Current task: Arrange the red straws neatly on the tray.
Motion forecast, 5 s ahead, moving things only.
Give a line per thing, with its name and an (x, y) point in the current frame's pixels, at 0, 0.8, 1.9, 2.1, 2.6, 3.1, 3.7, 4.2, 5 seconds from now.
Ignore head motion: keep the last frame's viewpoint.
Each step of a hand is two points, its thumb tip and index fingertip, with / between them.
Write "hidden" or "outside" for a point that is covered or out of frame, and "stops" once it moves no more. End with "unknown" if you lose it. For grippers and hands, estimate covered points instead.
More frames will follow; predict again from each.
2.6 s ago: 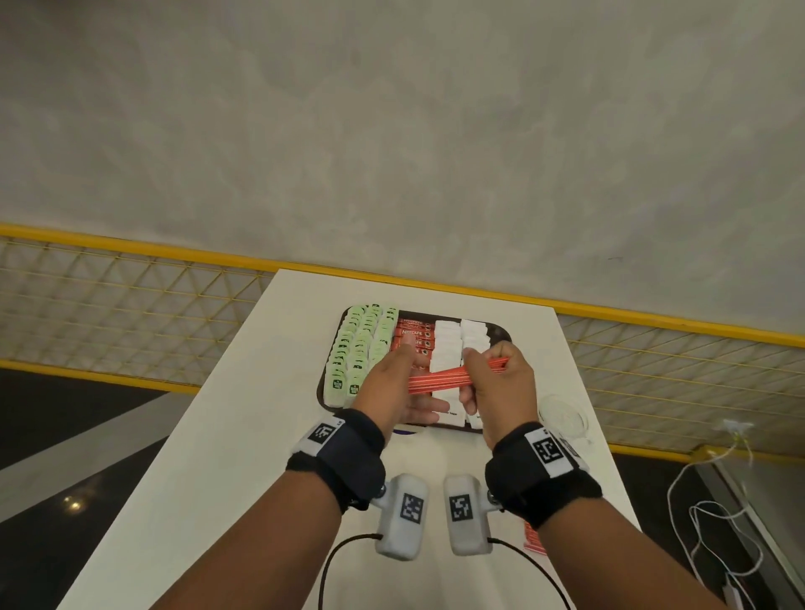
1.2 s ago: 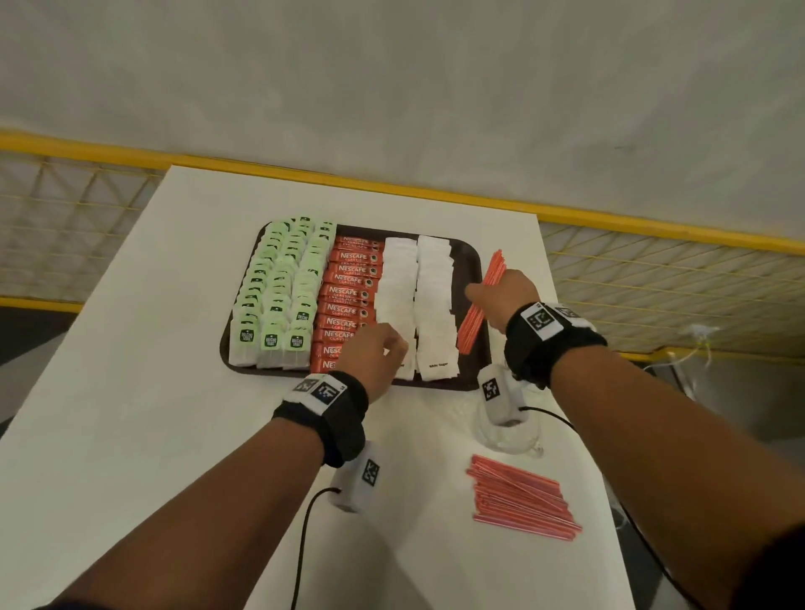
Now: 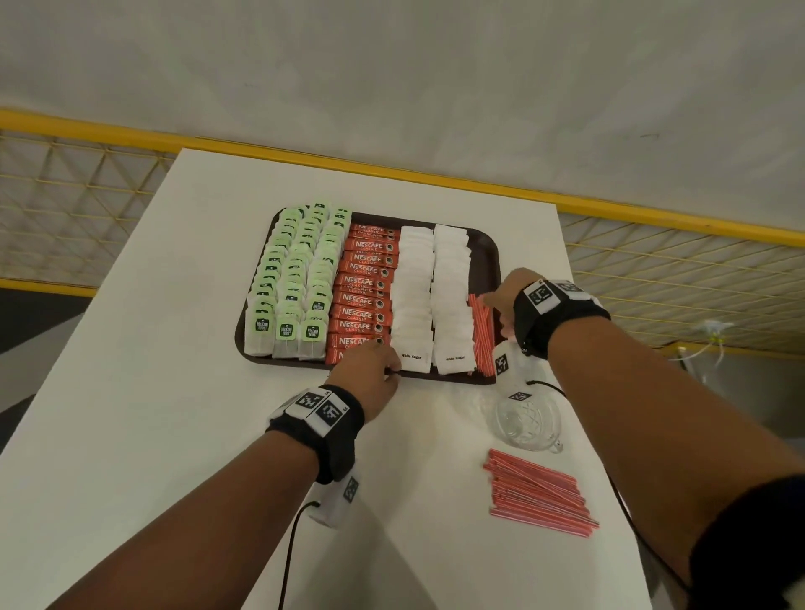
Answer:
bundle of red straws: (482, 335) (494, 346) stops
bundle of red straws: (538, 493) (539, 496) (526, 517) (527, 521) (508, 523) (464, 422) (435, 389) (422, 373) (473, 314)
left hand: (398, 370)/(399, 363) (504, 523)/(488, 447) (503, 514)/(506, 494) (501, 520)/(505, 502) (482, 526)/(479, 504) (451, 453)/(441, 450) (373, 351)/(415, 398) (396, 353)/(401, 379) (415, 323)/(432, 341)
right hand: (478, 297)/(499, 306) (572, 536)/(576, 485) (538, 525)/(537, 505) (536, 528)/(536, 508) (514, 535)/(521, 521) (452, 419)/(465, 437) (420, 360)/(430, 373) (440, 321)/(450, 282) (459, 305)/(461, 318)

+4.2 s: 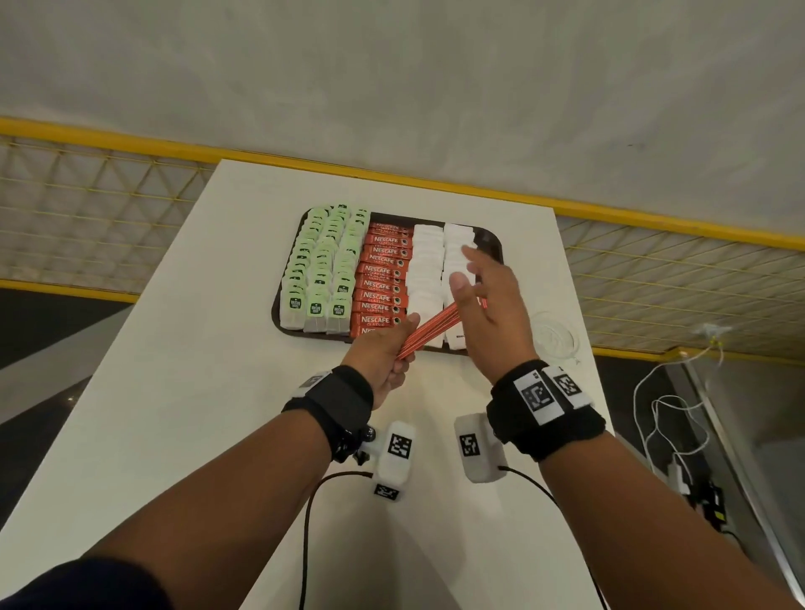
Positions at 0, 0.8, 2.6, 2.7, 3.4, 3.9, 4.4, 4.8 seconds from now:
bundle of red straws: (439, 326) (476, 292) (375, 308) stops
brown tray of sachets: (390, 279) (390, 279) (394, 284) (395, 284) (320, 293) (288, 294) (284, 288) (269, 286)
left hand: (416, 314)/(420, 338) (430, 296)/(444, 314) (315, 327)/(285, 310) (302, 328)/(272, 313) (197, 346)/(182, 339) (157, 354)/(147, 338) (175, 323)/(139, 300) (448, 329)/(424, 283)
right hand: (455, 275)/(462, 249) (468, 279)/(470, 291) (490, 302)/(502, 291) (491, 305)/(503, 294) (423, 311)/(429, 308) (381, 307)/(388, 321) (380, 292)/(406, 280) (533, 271)/(549, 260)

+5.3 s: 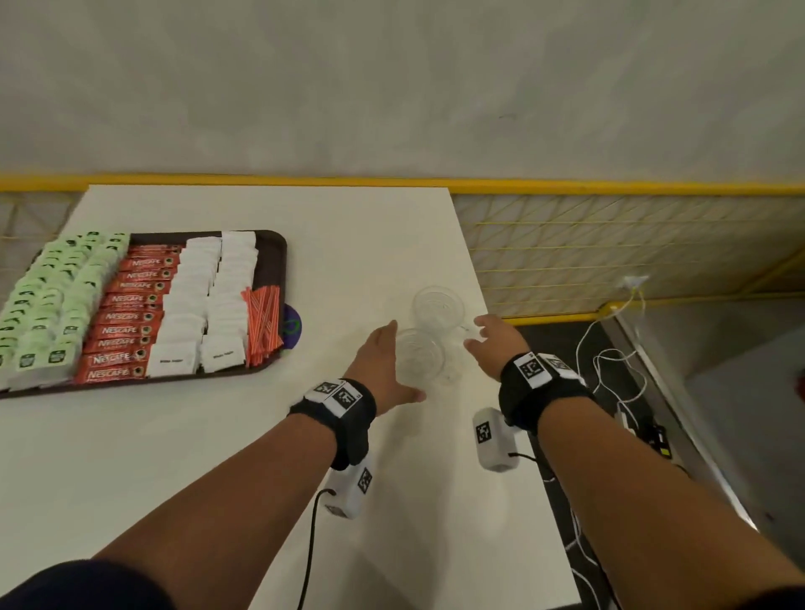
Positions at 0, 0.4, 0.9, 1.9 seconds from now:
clear glass cup: (418, 357) (404, 345) (314, 322) (307, 313)
clear glass cup: (438, 311) (426, 305) (344, 281) (308, 263)
left hand: (428, 394)/(389, 321) (413, 375)/(386, 316) (326, 350)/(293, 298) (317, 337)/(283, 297)
right hand: (466, 341)/(476, 323) (448, 327)/(452, 326) (373, 298)/(371, 301) (348, 265)/(345, 262)

